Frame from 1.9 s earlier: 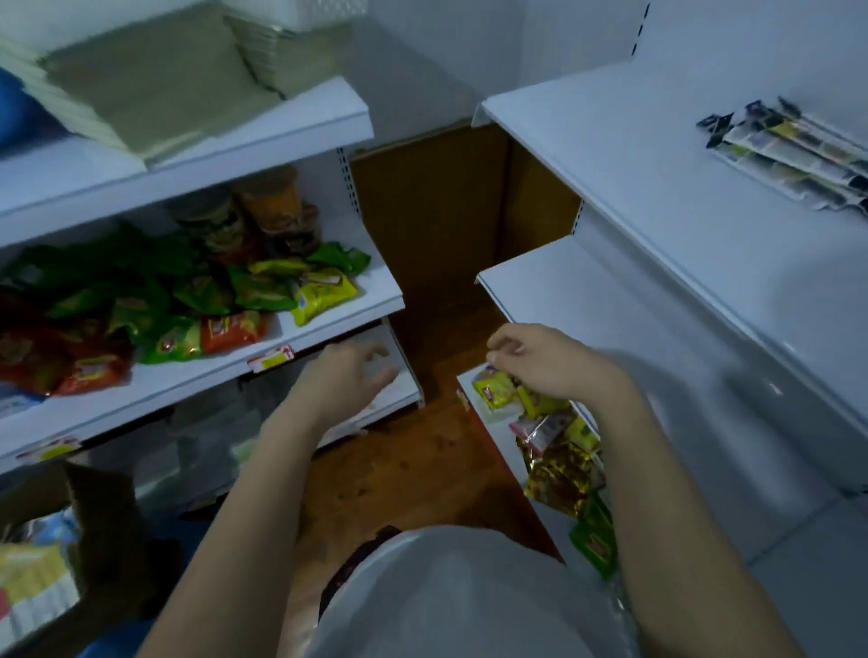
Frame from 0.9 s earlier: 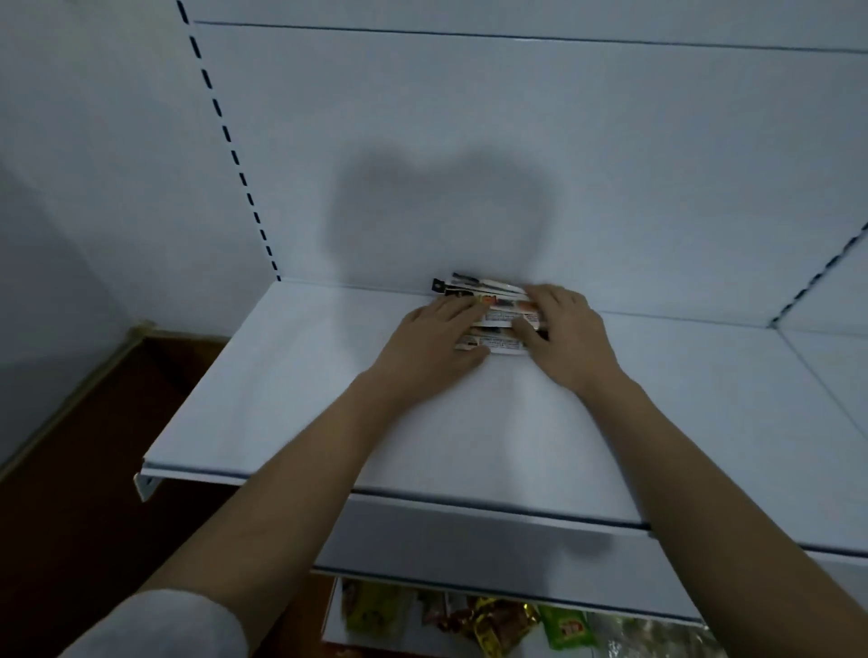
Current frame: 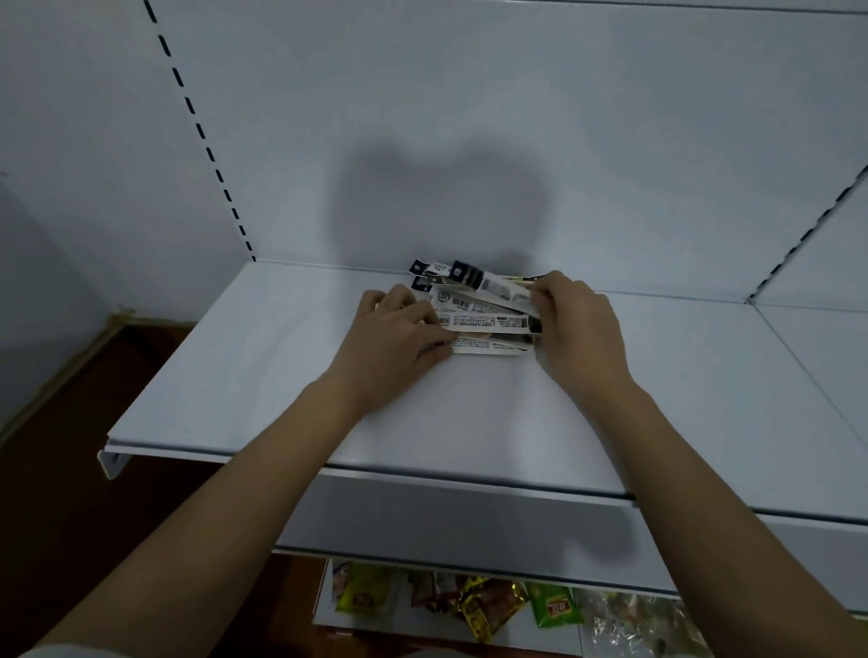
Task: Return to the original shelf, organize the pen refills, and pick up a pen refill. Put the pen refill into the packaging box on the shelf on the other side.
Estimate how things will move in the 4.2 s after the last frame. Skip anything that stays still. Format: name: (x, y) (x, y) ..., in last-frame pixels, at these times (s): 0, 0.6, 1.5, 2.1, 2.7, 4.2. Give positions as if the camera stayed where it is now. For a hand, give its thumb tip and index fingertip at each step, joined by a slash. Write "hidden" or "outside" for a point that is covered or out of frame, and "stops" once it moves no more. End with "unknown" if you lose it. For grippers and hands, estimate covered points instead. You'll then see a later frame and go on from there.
bunch of packaged pen refills: (477, 323) (400, 265) (469, 349) (462, 299) (735, 604) outside
bunch of packaged pen refills: (499, 289) (486, 316) (606, 271) (584, 295) outside hidden
left hand: (451, 341)/(449, 337) (364, 290)/(377, 278) (461, 345)/(463, 337) (460, 316)/(472, 326) (761, 609)/(778, 623) unknown
right hand: (545, 299)/(538, 304) (498, 337)/(493, 310) (563, 277)/(592, 307) (551, 305)/(535, 353) outside unknown

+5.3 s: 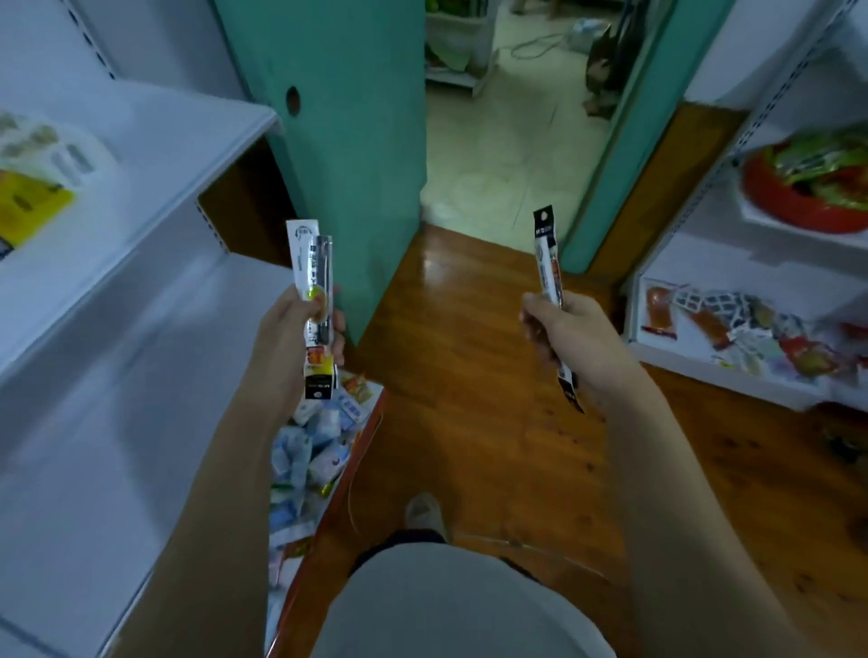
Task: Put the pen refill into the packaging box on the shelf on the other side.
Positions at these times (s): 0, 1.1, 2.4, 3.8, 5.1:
bunch of packaged pen refills: (315, 309) (56, 31) outside outside hidden
bunch of packaged pen refills: (556, 305) (96, 32) outside outside hidden
left hand: (322, 303)/(335, 293) (71, 20)/(91, 27) outside outside outside
right hand: (525, 294)/(520, 321) (54, 1)/(23, 35) outside outside outside

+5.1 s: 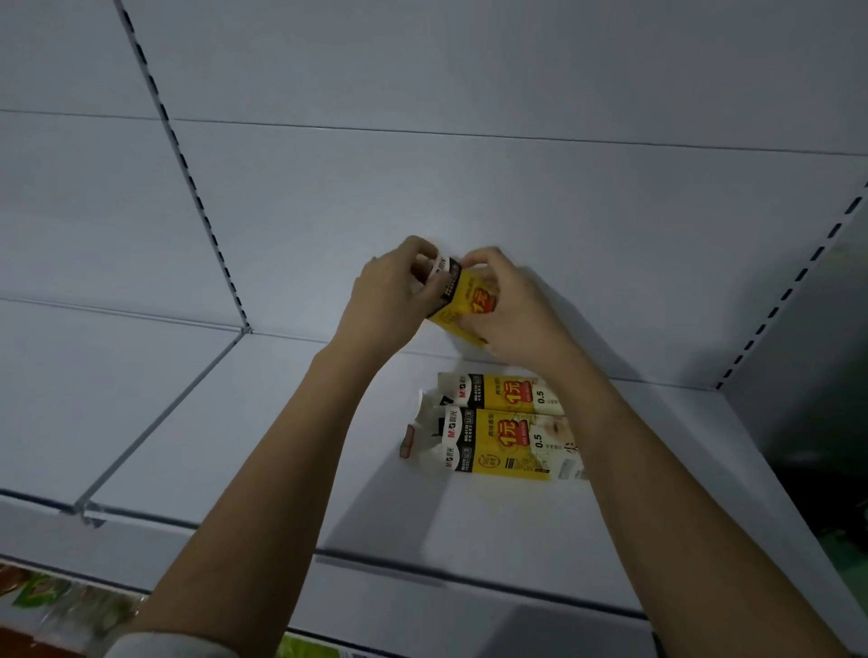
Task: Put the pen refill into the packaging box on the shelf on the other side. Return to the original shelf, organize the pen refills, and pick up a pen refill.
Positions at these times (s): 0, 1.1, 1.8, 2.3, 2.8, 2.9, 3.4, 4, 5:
yellow pen refill box: (465, 298) (515, 408) hidden hidden hidden hidden hidden hidden hidden
left hand: (442, 265)/(436, 257) (274, 495)/(272, 464) outside unknown
right hand: (452, 319)/(458, 267) (413, 480)/(401, 490) outside outside outside outside outside outside outside

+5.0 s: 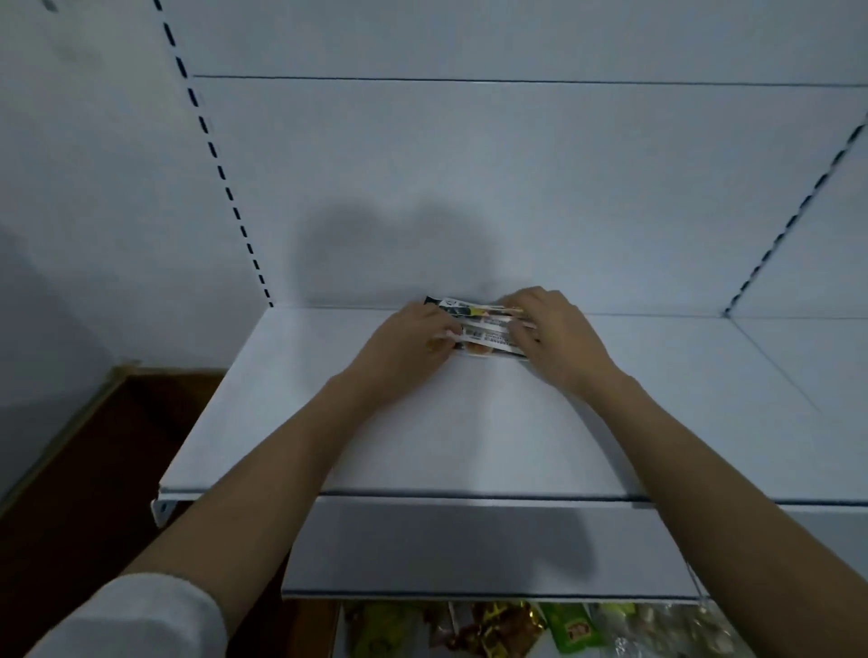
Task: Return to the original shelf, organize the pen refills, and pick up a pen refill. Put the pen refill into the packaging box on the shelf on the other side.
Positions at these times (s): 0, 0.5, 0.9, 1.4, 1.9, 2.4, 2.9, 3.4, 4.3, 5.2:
bunch of black-and-white pen refill packets: hidden (468, 349) (454, 321) (429, 317) (475, 326) (459, 260) (471, 289) (535, 304) outside outside
bunch of black-and-white pen refill packets: hidden (478, 318) (555, 283) (490, 358) (568, 288) (625, 288) (611, 291) (683, 300) outside hidden
left hand: (445, 342)/(452, 338) (457, 360)/(468, 348) (423, 318)/(423, 320) (431, 324)/(413, 317) (477, 335)/(478, 311) (449, 292)/(447, 296) (496, 287)/(491, 328) (539, 305)/(537, 328) outside outside
right hand: (513, 326)/(503, 307) (499, 331)/(499, 322) (557, 294)/(562, 301) (484, 361)/(480, 343) (557, 297)/(580, 311) (598, 271)/(610, 296) (577, 285)/(611, 314) (652, 312)/(674, 335) outside unknown

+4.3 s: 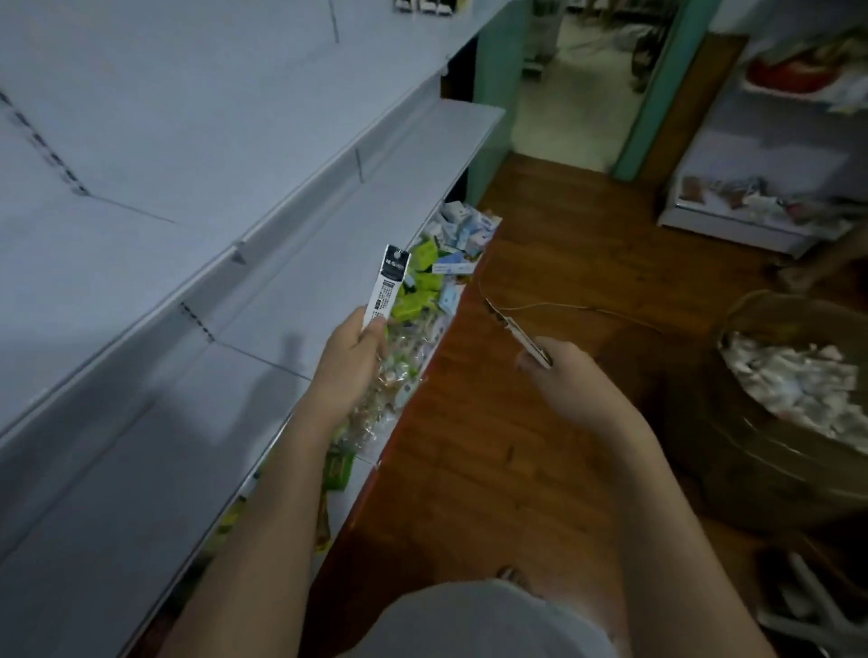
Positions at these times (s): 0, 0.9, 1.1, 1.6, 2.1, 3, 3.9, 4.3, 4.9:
bunch of black-and-white pen refill packets: (380, 301) (524, 181) (541, 153) (581, 92) (560, 80) outside outside outside outside
bunch of black-and-white pen refill packets: (526, 342) (671, 183) (686, 160) (704, 87) (652, 71) outside outside outside outside
left hand: (380, 313)/(392, 330) (522, 188)/(530, 186) (540, 155)/(550, 150) (579, 95)/(590, 91) (559, 79)/(566, 79) outside outside outside outside/(404, 14)
right hand: (517, 357)/(518, 372) (654, 183)/(657, 202) (673, 152)/(664, 170) (692, 80)/(686, 92) (640, 69)/(639, 76) outside outside outside outside

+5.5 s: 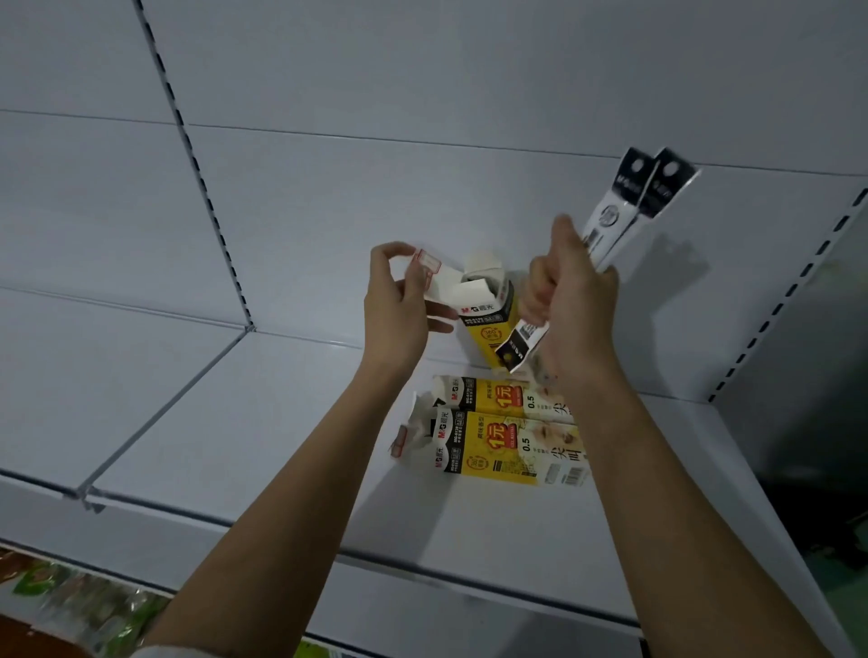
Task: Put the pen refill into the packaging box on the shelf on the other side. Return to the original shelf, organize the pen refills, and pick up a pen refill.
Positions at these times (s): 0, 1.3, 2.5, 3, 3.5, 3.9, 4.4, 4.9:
yellow pen refill box: (494, 319) (496, 326) (475, 326) (449, 319) (501, 351) (497, 365) (505, 406) hidden
bunch of black-and-white pen refill packets: (590, 251) (517, 227) (470, 266) hidden hidden hidden hidden hidden
bunch of black-and-white pen refill packets: (601, 254) (527, 227) (476, 268) hidden hidden hidden hidden hidden
left hand: (414, 260)/(413, 251) (513, 305)/(477, 272) (481, 289)/(445, 265) (427, 297)/(400, 278) (391, 388)/(395, 372) (395, 393)/(398, 378) (238, 535)/(236, 501) outside
right hand: (550, 224)/(563, 279) (492, 201)/(475, 256) (487, 211)/(478, 183) (443, 316)/(478, 264) (500, 368)/(482, 333) (492, 357)/(485, 353) (376, 499)/(361, 508) outside

